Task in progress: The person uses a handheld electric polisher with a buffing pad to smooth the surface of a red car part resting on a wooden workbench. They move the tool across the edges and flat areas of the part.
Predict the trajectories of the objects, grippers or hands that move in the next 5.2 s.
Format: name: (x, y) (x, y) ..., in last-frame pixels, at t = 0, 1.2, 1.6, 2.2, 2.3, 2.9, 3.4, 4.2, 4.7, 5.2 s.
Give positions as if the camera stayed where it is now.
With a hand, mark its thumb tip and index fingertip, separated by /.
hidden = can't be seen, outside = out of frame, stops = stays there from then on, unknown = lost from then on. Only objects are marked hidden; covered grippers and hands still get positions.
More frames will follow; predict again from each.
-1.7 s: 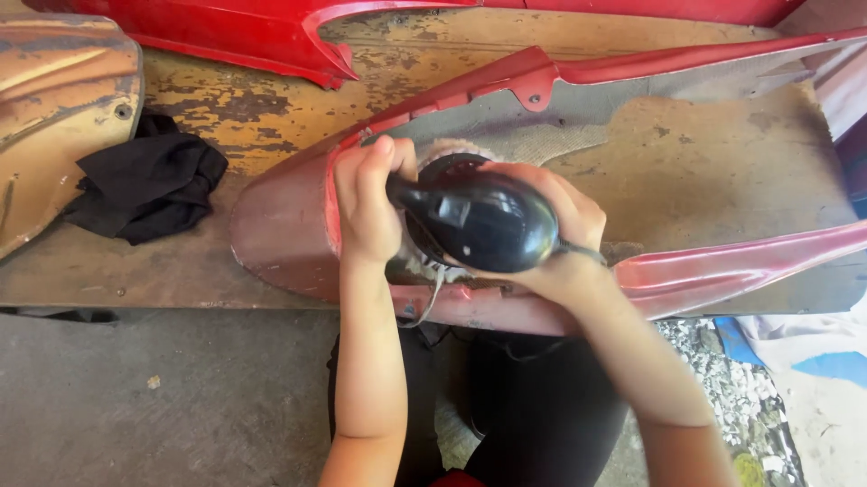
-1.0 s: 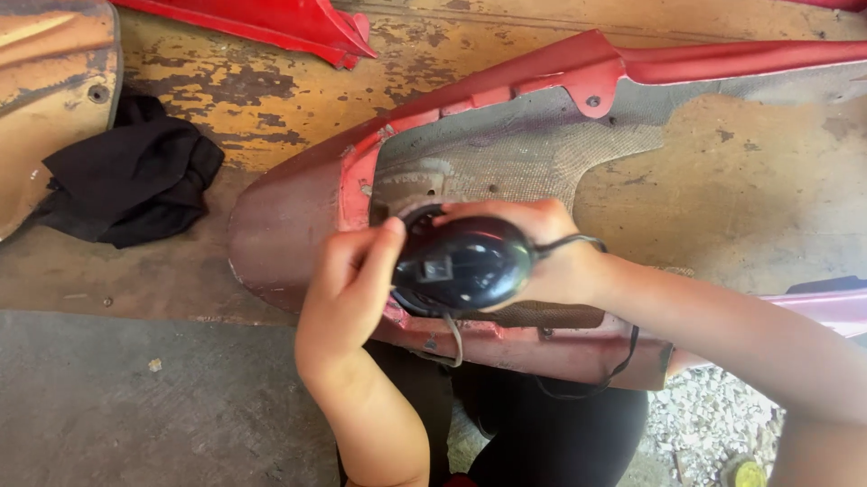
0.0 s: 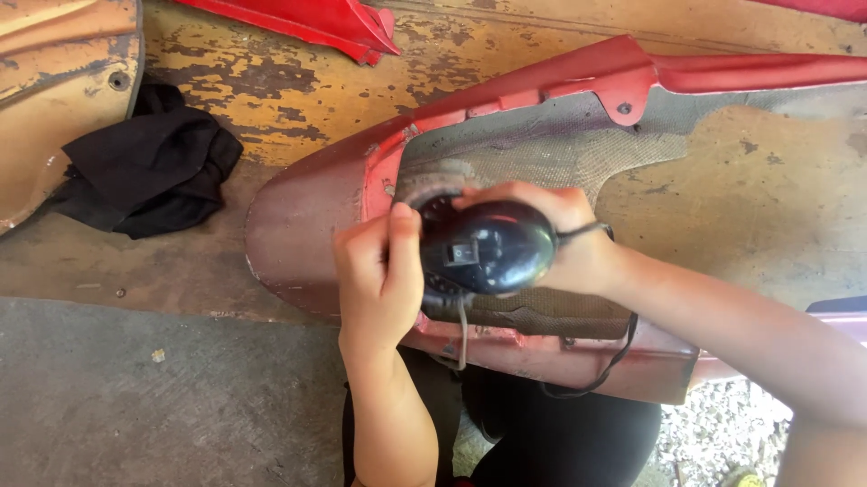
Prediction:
black electric polisher with buffing pad: (474, 243) (480, 198) (478, 185) (474, 180) (478, 198) (522, 245) (579, 238) (630, 266) (628, 283) (577, 265)
left hand: (408, 207)/(410, 249) (427, 120)/(421, 168) (419, 112)/(415, 156) (409, 106)/(406, 153) (420, 125)/(411, 174) (467, 202)/(455, 249) (540, 201)/(520, 235) (592, 218)/(568, 253) (593, 226)/(564, 270) (536, 218)/(512, 258)
right hand: (480, 268)/(475, 204) (476, 248)/(495, 173) (465, 225)/(495, 154) (465, 221)/(494, 154) (474, 244)/(497, 172) (519, 285)/(516, 207) (578, 254)/(584, 201) (611, 308)/(622, 239) (600, 321)/(620, 249) (568, 296)/(576, 231)

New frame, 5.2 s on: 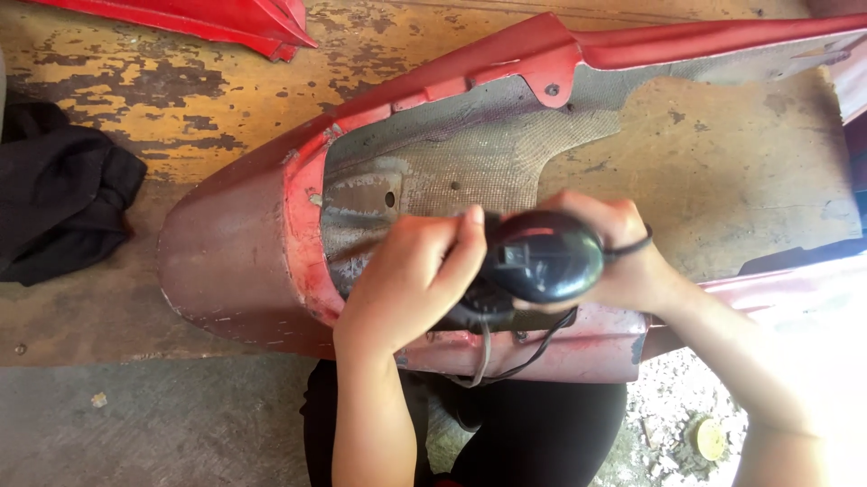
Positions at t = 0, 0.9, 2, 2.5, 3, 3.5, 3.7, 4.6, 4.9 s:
black electric polisher with buffing pad: (531, 261) (618, 242) (410, 196) (568, 271) (629, 189) (618, 186) (591, 172) (562, 169) (568, 151)
left hand: (484, 220)/(465, 260) (585, 200)/(576, 214) (277, 169)/(321, 181) (419, 265)/(454, 254) (616, 153)/(587, 169) (594, 148)/(570, 161) (586, 155)/(534, 162) (524, 113)/(512, 142) (541, 128)/(522, 145)
right hand: (525, 289)/(527, 223) (589, 276)/(621, 198) (438, 248)/(423, 146) (585, 327)/(612, 220) (607, 228)/(627, 150) (600, 224)/(625, 141) (581, 219)/(610, 125) (552, 209)/(572, 132) (562, 196)/(578, 118)

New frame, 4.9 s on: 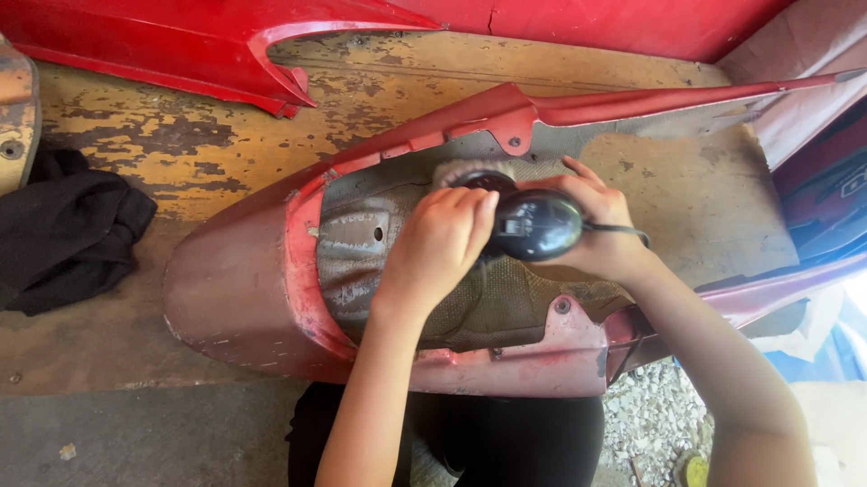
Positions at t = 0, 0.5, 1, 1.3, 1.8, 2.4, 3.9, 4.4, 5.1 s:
black electric polisher with buffing pad: (522, 219) (503, 226) (495, 235) (456, 220) (453, 197) (502, 193) (521, 118) (439, 113) (453, 134)
left hand: (494, 200)/(485, 215) (467, 194)/(467, 208) (456, 195)/(450, 220) (407, 176)/(409, 194) (407, 159)/(408, 178) (471, 169)/(465, 177) (363, 208)/(351, 158) (374, 145)/(346, 84) (368, 117)/(382, 121)
right hand: (525, 256)/(529, 195) (507, 266)/(509, 203) (499, 276)/(501, 215) (465, 255)/(470, 187) (459, 233)/(460, 162) (507, 228)/(515, 166) (508, 181)/(557, 96) (439, 143)/(483, 61) (461, 174)/(475, 106)

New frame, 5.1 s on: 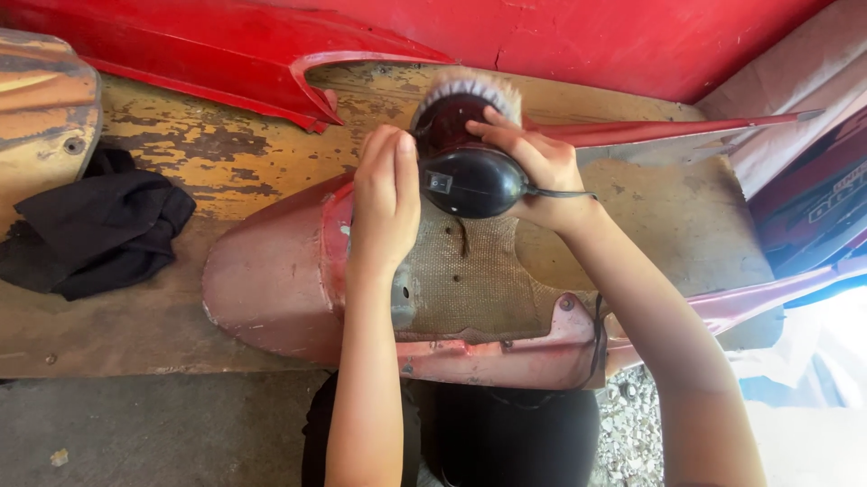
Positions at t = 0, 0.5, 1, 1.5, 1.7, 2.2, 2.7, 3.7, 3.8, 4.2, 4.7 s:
black electric polisher with buffing pad: (469, 156) (478, 139) (471, 123) (475, 106) (478, 109) (455, 105) (459, 103) (413, 126) (397, 127) (395, 142) (391, 156)
left hand: (404, 137)/(413, 145) (435, 57)/(427, 98) (429, 47)/(426, 83) (428, 25)/(427, 63) (425, 22)/(420, 61) (403, 19)/(405, 62) (404, 22)/(406, 63) (360, 40)/(356, 86) (337, 40)/(339, 85) (341, 56)/(347, 91) (332, 68)/(341, 100)
right hand: (474, 191)/(487, 135) (474, 166)/(510, 101) (458, 142)/(496, 84) (464, 115)/(498, 62) (463, 123)/(492, 66) (441, 118)/(470, 59) (445, 117)/(472, 55) (403, 141)/(423, 77) (390, 143)/(407, 81) (391, 160)/(400, 97) (386, 174)/(398, 110)

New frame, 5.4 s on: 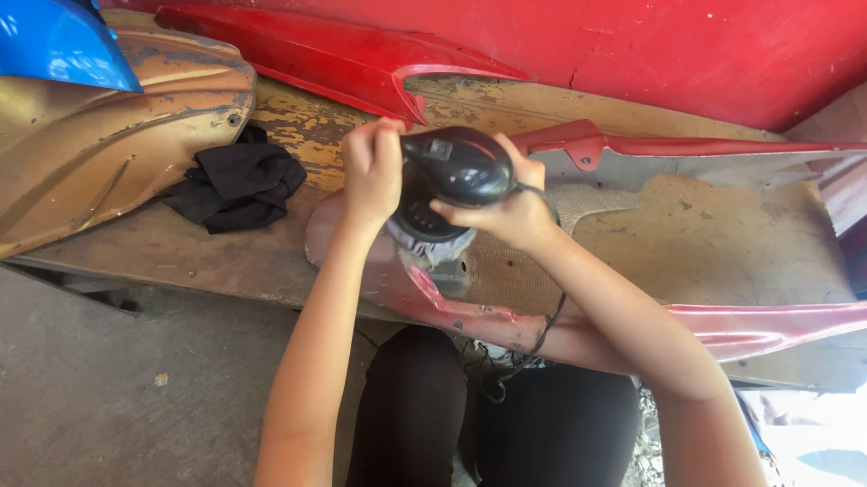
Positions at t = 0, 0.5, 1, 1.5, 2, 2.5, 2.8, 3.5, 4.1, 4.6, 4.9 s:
black electric polisher with buffing pad: (447, 187) (461, 224) (449, 219) (448, 218) (426, 219) (453, 231) (433, 231) (443, 253) (443, 255) (449, 267) (471, 259)
faded red U-shaped fairing panel: (535, 243) (530, 246) (507, 222) (512, 214) stops
left hand: (391, 122)/(408, 140) (405, 162)/(402, 190) (380, 162)/(388, 193) (369, 161)/(384, 189) (326, 176)/(355, 183) (358, 198)/(369, 196) (350, 203)/(366, 221) (358, 221)/(362, 217) (362, 225)/(364, 220) (362, 235)/(380, 240) (396, 230)/(406, 248)
right hand: (439, 206)/(462, 148) (453, 336)/(483, 284) (441, 319)/(454, 284) (534, 303)/(586, 262) (414, 250)/(450, 175) (431, 260)/(467, 192) (410, 261)/(450, 191) (421, 287)/(460, 217) (425, 284)/(459, 218) (435, 295)/(470, 224) (456, 280)/(496, 220)

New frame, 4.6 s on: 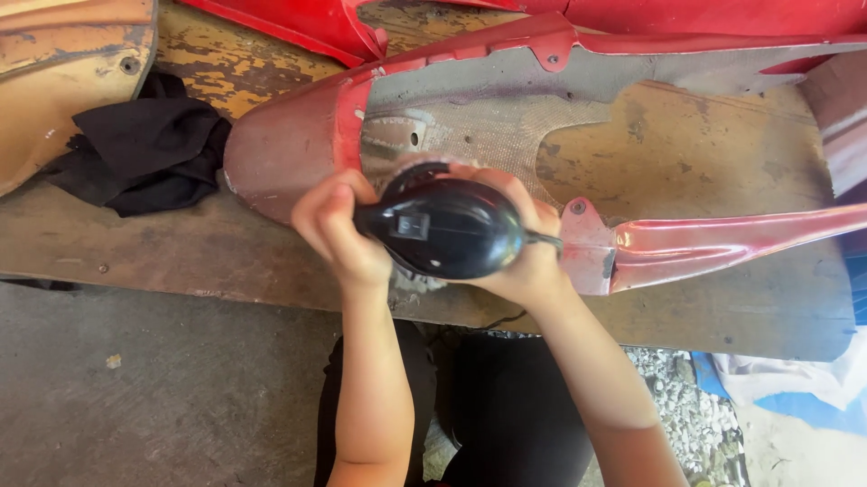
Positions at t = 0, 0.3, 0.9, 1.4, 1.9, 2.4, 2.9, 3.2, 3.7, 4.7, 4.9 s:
black electric polisher with buffing pad: (440, 226) (466, 217) (462, 218) (472, 224) (491, 221) (516, 216) (522, 217) (525, 238) (515, 202) (530, 226) (563, 254)
left hand: (335, 190)/(357, 196) (376, 184)/(389, 205) (362, 179)/(385, 200) (373, 194)/(395, 208) (394, 187)/(412, 205) (430, 178)/(436, 202) (440, 181)/(442, 201) (439, 188)/(436, 212) (416, 144)/(426, 143) (439, 175)/(442, 202) (485, 202)/(477, 216)
right hand: (425, 259)/(465, 174) (449, 241)/(496, 169) (456, 244)/(494, 171) (472, 232)/(508, 184) (481, 255)/(524, 179) (507, 242)/(549, 175) (507, 245)/(549, 180) (507, 263)/(548, 196) (500, 239)/(554, 155) (529, 250)/(571, 187) (553, 277)/(598, 224)

